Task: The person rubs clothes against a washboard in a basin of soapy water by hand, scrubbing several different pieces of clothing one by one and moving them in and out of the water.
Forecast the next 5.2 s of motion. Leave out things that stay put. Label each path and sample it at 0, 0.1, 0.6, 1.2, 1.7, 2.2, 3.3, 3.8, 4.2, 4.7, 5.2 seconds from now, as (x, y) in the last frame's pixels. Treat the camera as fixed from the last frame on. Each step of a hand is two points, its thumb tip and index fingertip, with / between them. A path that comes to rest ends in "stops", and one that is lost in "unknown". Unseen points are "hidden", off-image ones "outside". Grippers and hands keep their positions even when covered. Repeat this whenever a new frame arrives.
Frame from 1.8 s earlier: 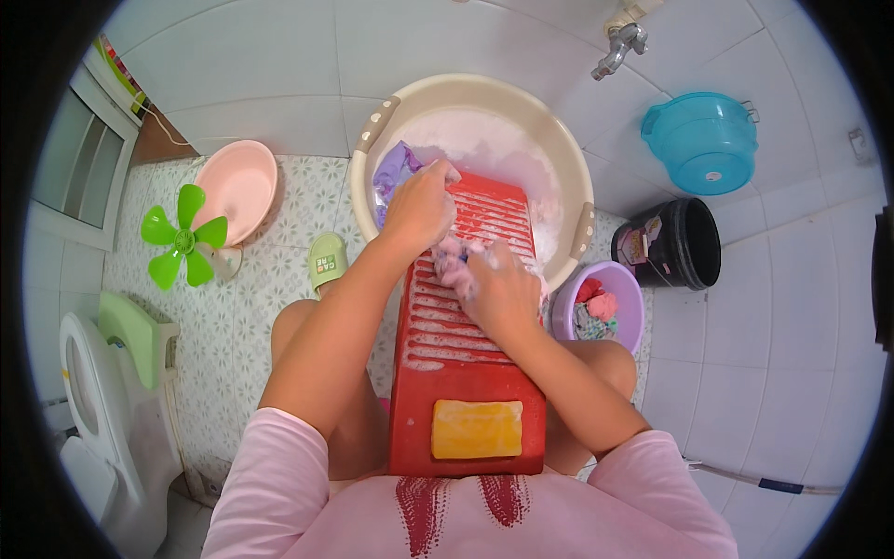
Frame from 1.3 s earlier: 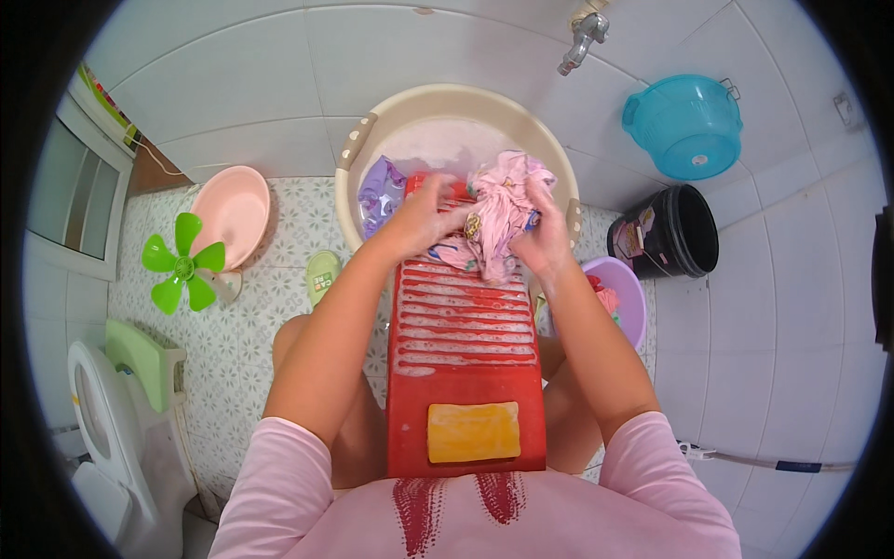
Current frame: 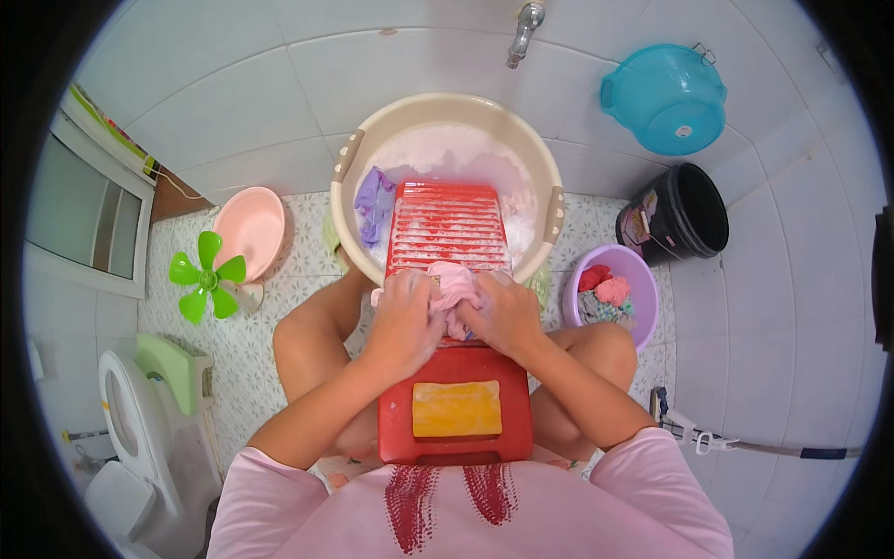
pink printed garment: (450, 291) (450, 281) (448, 287) (465, 245) (432, 250) (423, 227) (461, 236) (450, 247) (443, 283) (442, 266) (447, 242)
left hand: (440, 308)/(438, 289) (447, 290)/(439, 264) (445, 291)/(457, 265) (454, 261)/(459, 227) (429, 216)/(441, 222) (389, 186)/(420, 178) (468, 234)/(463, 213) (479, 265)/(475, 227) (470, 323)/(490, 283) (472, 297)/(485, 270) (485, 239)/(479, 220)
right hand: (462, 299)/(476, 285) (460, 273)/(473, 263) (462, 277)/(472, 265) (472, 211)/(476, 222) (469, 218)/(464, 214) (491, 218)/(487, 205) (495, 217)/(491, 204) (482, 228)/(479, 222) (490, 223)/(488, 219) (494, 216)/(490, 211) (480, 211)/(477, 205)

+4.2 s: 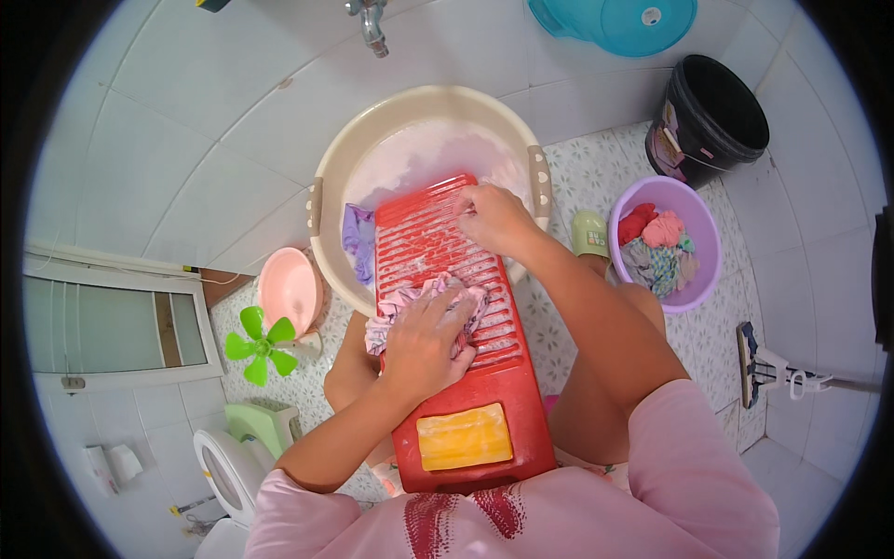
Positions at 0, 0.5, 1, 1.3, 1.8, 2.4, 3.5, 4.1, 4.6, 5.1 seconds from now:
pink printed garment: (423, 307) (416, 290) (422, 260) (433, 304) (421, 279) (416, 278) (416, 249) (443, 229) (434, 263) (456, 252)
left hand: (467, 338)/(474, 291) (460, 312)/(466, 277) (460, 242)/(449, 222) (476, 322)/(475, 289) (473, 274)/(469, 243) (464, 279)/(462, 249) (454, 230)/(444, 218) (441, 227)/(433, 200) (414, 273)/(409, 274) (441, 256)/(431, 261)
right hand: (464, 220)/(463, 215) (466, 211)/(462, 206) (449, 211)/(446, 205) (455, 218)/(455, 207) (467, 217)/(466, 215) (467, 215)/(466, 212) (453, 214)/(461, 209) (438, 220)/(449, 196) (444, 255)/(451, 231) (437, 226)/(448, 192)

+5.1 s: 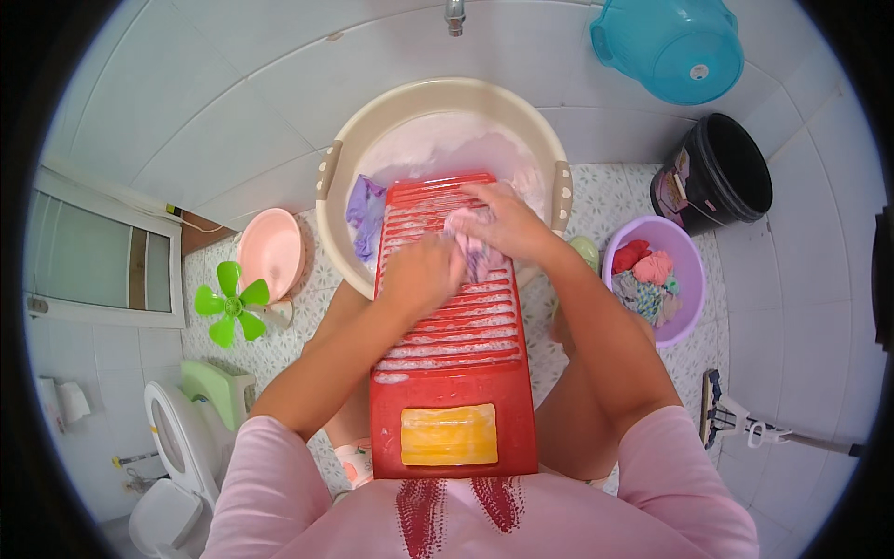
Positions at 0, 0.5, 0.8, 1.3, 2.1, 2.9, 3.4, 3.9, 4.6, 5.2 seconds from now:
pink printed garment: (468, 247) (459, 237) (445, 247) (447, 248) (436, 230) (422, 270) (422, 253) (416, 232) (442, 220) (439, 246)
left hand: (452, 248)/(440, 251) (422, 205)/(413, 209) (406, 254)/(407, 238) (417, 239)/(414, 229) (403, 216)/(401, 204) (388, 209)/(391, 201) (400, 225)/(398, 213) (397, 216)/(398, 207) (442, 209)/(423, 203) (443, 225)/(430, 217)
right hand: (458, 218)/(472, 187) (470, 221)/(473, 203) (475, 239)/(475, 216) (435, 228)/(456, 212) (444, 208)/(455, 194) (427, 301)/(439, 290) (427, 289)/(442, 277) (426, 231)/(445, 223) (455, 193)/(454, 197) (442, 186)/(446, 197)

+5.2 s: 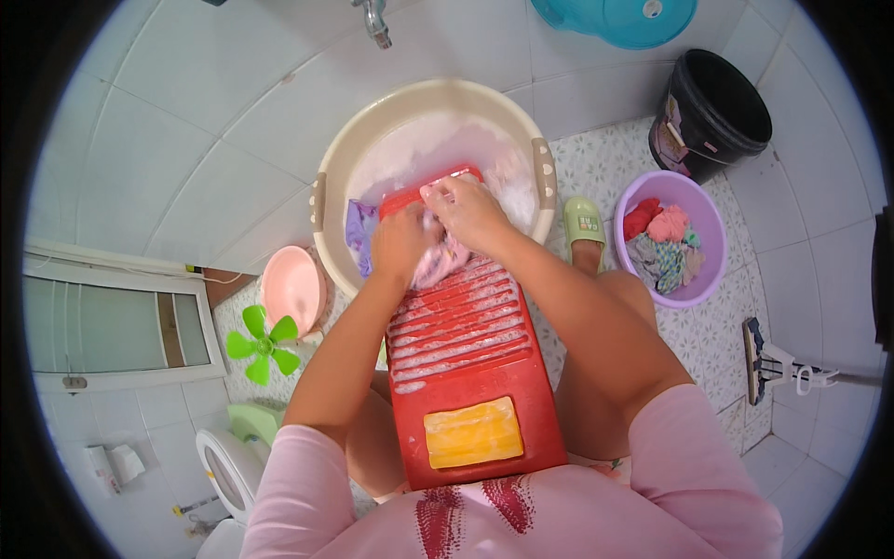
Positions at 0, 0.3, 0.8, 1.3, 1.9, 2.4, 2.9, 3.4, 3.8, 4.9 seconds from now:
pink printed garment: (439, 249) (454, 260) (458, 248) (450, 216) (434, 281) (438, 260) (431, 252) (450, 183) (417, 195) (440, 231)
left hand: (439, 227)/(426, 223) (456, 279)/(451, 262) (457, 232)/(446, 229) (447, 199)/(437, 193) (347, 290)/(358, 277) (402, 274)/(385, 250) (387, 280)/(373, 271) (416, 220)/(416, 198) (353, 213)/(380, 145) (421, 192)/(414, 193)
right hand: (426, 191)/(435, 200) (428, 187)/(437, 198) (442, 178)/(453, 190) (457, 197)/(452, 181) (446, 253)/(447, 236) (438, 260)/(434, 203) (471, 263)/(464, 239) (502, 135)/(490, 127) (476, 153)/(460, 171) (431, 196)/(440, 195)

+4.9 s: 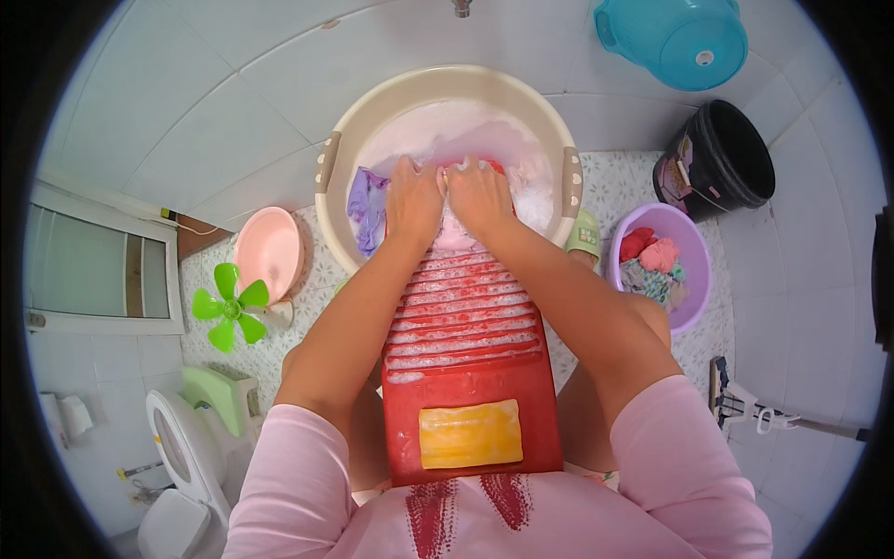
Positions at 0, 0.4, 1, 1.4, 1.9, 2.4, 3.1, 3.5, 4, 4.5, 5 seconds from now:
pink printed garment: (450, 219) (454, 294) (460, 267) (463, 220) (460, 250) (453, 302) (442, 273) (443, 235) (440, 217) (473, 264) (452, 239)
left hand: (440, 175)/(430, 175) (456, 298)/(446, 299) (458, 275)/(448, 279) (448, 209)/(441, 214) (449, 250)/(439, 260) (445, 285)/(439, 273) (440, 249)/(437, 231) (424, 217)/(423, 206) (425, 213)/(416, 200) (461, 250)/(444, 240) (442, 197)/(427, 204)
right hand: (449, 181)/(457, 183) (456, 310)/(457, 290) (468, 271)/(462, 259) (465, 200)/(465, 189) (470, 241)/(484, 222) (470, 301)/(476, 278) (451, 280)/(461, 272) (442, 270)/(449, 259) (437, 221)/(453, 211) (487, 228)/(491, 226) (451, 196)/(459, 184)

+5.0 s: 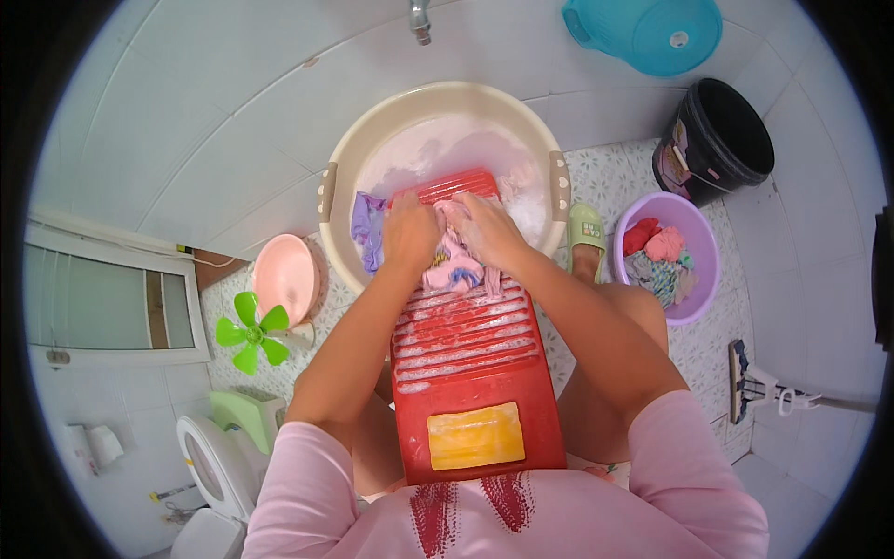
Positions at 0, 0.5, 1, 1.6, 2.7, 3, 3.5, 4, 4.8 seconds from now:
pink printed garment: (453, 252) (443, 265) (462, 273) (462, 278) (443, 259) (425, 238) (455, 280) (448, 290) (410, 242)
left hand: (440, 213)/(426, 220) (426, 217)/(415, 225) (458, 283)/(443, 293) (460, 280)/(447, 288) (437, 261)/(425, 272) (452, 250)/(434, 236) (460, 310)/(449, 294) (477, 306)/(459, 305) (485, 232)/(468, 220)
right hand: (447, 211)/(455, 198) (429, 222)/(441, 219) (443, 209)/(457, 202) (438, 232)/(453, 233) (452, 190)/(461, 204) (448, 197)/(460, 208) (448, 202)/(461, 211) (460, 204)/(476, 216) (451, 213)/(466, 212)

